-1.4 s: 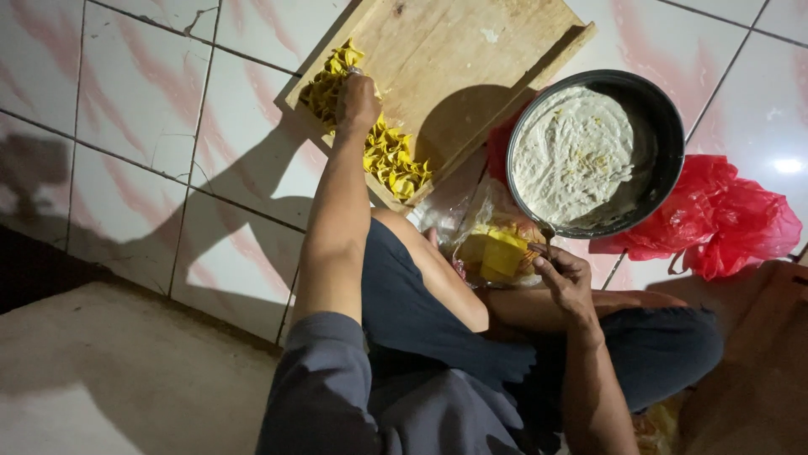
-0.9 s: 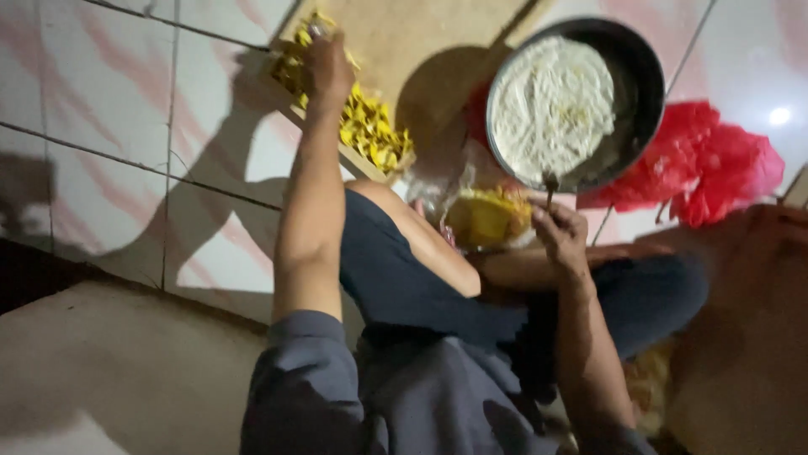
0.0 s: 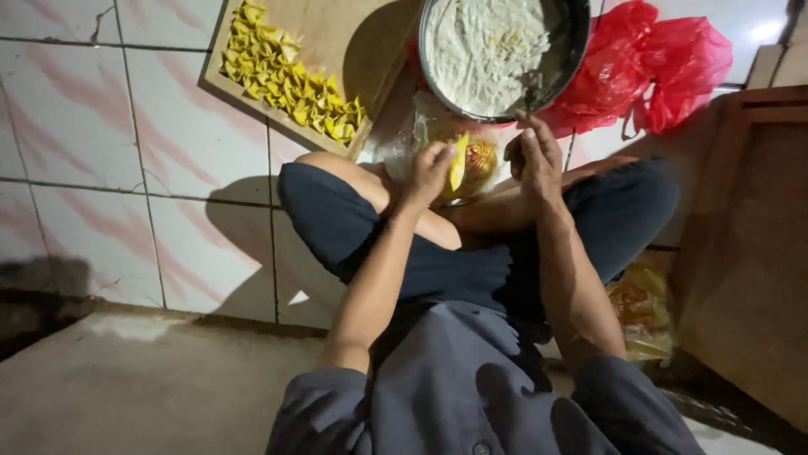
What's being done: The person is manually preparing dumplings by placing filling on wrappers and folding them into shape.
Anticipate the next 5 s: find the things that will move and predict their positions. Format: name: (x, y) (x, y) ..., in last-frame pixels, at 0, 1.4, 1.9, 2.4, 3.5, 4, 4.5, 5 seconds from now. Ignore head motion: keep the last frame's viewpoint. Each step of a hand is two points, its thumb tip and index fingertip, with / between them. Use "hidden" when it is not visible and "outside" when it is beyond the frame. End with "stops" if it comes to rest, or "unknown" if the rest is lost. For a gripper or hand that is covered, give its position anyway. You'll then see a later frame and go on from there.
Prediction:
metal fork: (528, 107) (486, 107) (472, 101) (467, 117) (473, 85) (478, 96) (459, 129) (534, 121)
yellow dumpling wrapper: (458, 161) (400, 87) (405, 82) (432, 86) (385, 95) (391, 96) (423, 100) (450, 139)
left hand: (454, 146)/(455, 149) (376, 63)/(387, 69) (379, 65)/(394, 67) (389, 68)/(415, 65) (354, 79)/(371, 75) (365, 81)/(376, 79) (381, 81)/(401, 79) (435, 116)/(444, 116)
right hand: (529, 132)/(519, 117) (494, 117)/(484, 118) (487, 120)/(478, 101) (486, 143)/(480, 124) (499, 110)/(485, 101) (495, 113)/(481, 99) (480, 149)/(474, 137) (469, 150)/(474, 131)

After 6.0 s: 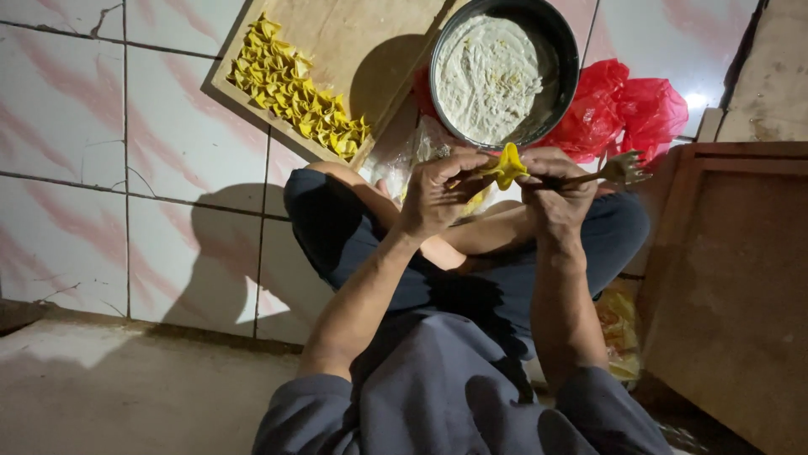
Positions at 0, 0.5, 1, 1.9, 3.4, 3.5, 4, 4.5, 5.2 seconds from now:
metal fork: (598, 174) (599, 177) (591, 163) (560, 140) (543, 135) (546, 141) (518, 150) (514, 147) (513, 143)
yellow dumpling wrapper: (508, 166) (504, 173) (499, 177) (485, 181) (445, 144) (413, 122) (323, 61) (323, 76) (319, 70)
left hand: (496, 180)/(497, 157) (497, 188)/(498, 169) (494, 182)/(498, 179) (484, 178)/(483, 178) (439, 156)/(442, 151) (405, 128)/(409, 126) (315, 55)/(316, 63) (313, 80)/(312, 66) (312, 74)/(311, 71)
right hand: (514, 176)/(528, 168) (513, 181)/(527, 175) (506, 183)/(530, 162) (494, 181)/(527, 138) (511, 170)/(518, 157) (519, 175)/(524, 162) (507, 180)/(506, 166) (504, 173)/(500, 161) (502, 170)/(498, 157)

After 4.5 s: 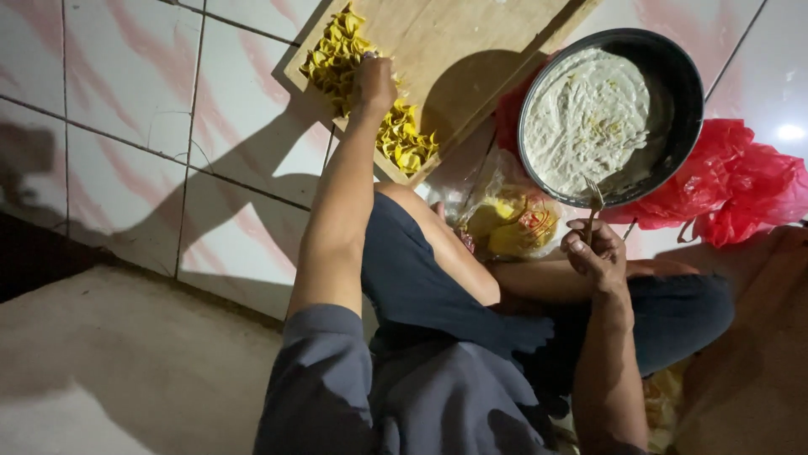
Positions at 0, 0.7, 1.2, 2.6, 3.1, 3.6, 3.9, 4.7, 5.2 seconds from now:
metal fork: (592, 215) (593, 213) (589, 215) (643, 221) (641, 221) (640, 222) (640, 220) (632, 215) (632, 214)
left hand: (385, 87)/(386, 72) (385, 82)/(385, 78) (382, 78)/(384, 75) (527, 229)/(528, 228) (543, 217)/(540, 214) (503, 245)/(513, 225) (508, 237)/(518, 225) (504, 227)/(508, 198) (506, 225)/(526, 205)
right hand: (574, 242)/(573, 225) (573, 239)/(572, 223) (572, 241)/(571, 223) (619, 247)/(614, 229) (617, 248)/(611, 230) (615, 245)/(611, 230) (613, 246)/(610, 229) (607, 242)/(602, 226) (609, 242)/(604, 225)

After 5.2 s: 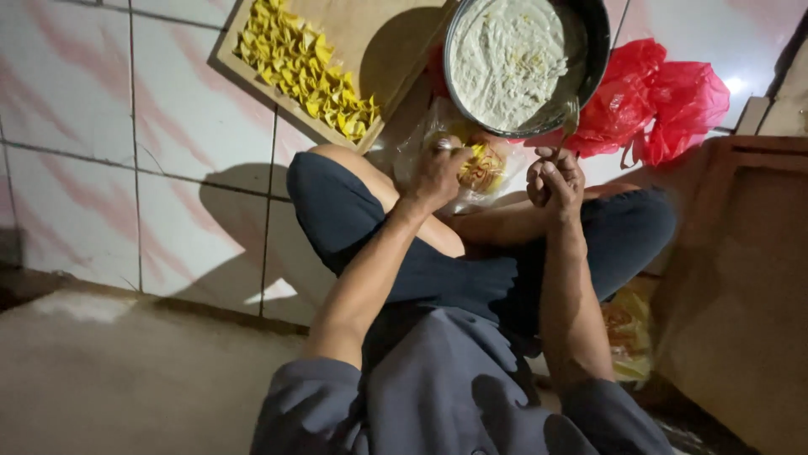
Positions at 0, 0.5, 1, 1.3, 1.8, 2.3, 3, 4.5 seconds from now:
metal fork: (566, 133) (562, 135) (557, 131) (560, 132) (558, 130) (558, 129) (539, 134) (499, 123)
yellow dumpling wrapper: hidden hidden hidden hidden hidden hidden (436, 129) (441, 102)
left hand: (458, 174)/(473, 149) (448, 155)/(438, 143) (447, 167)/(450, 147) (450, 172)/(447, 160) (446, 154)/(458, 134) (454, 136)/(451, 140) (437, 134)/(430, 115) (423, 85)/(428, 87)
right hand: (550, 164)/(543, 150) (543, 165)/(539, 152) (539, 164)/(535, 151) (542, 164)/(537, 151) (542, 163)/(537, 151) (541, 161)/(537, 150) (540, 156)/(535, 137) (511, 138)/(504, 135)

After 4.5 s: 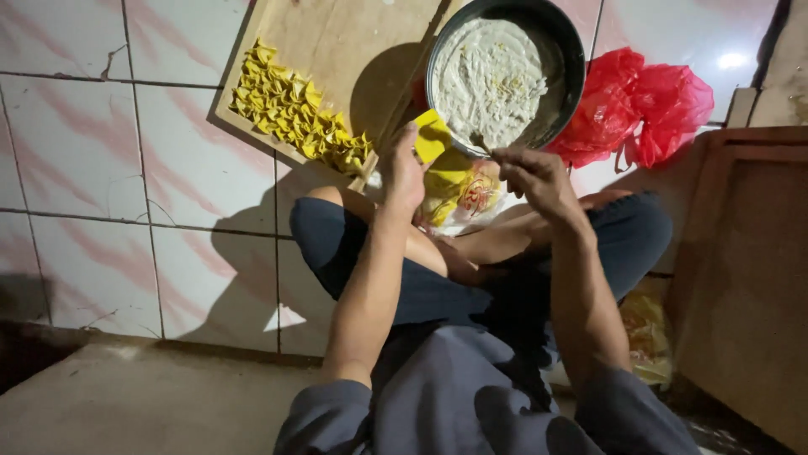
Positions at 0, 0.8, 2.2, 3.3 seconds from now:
metal fork: (487, 150) (476, 163) (472, 159) (574, 156)
yellow dumpling wrapper: (431, 135) (447, 133) (445, 137) (490, 178)
left hand: (411, 122)/(416, 122) (422, 121)/(425, 120) (417, 124)/(424, 123) (478, 204)/(478, 177)
right hand: (501, 164)/(494, 161) (499, 188)/(489, 169) (493, 185)/(490, 170) (508, 183)/(520, 171)

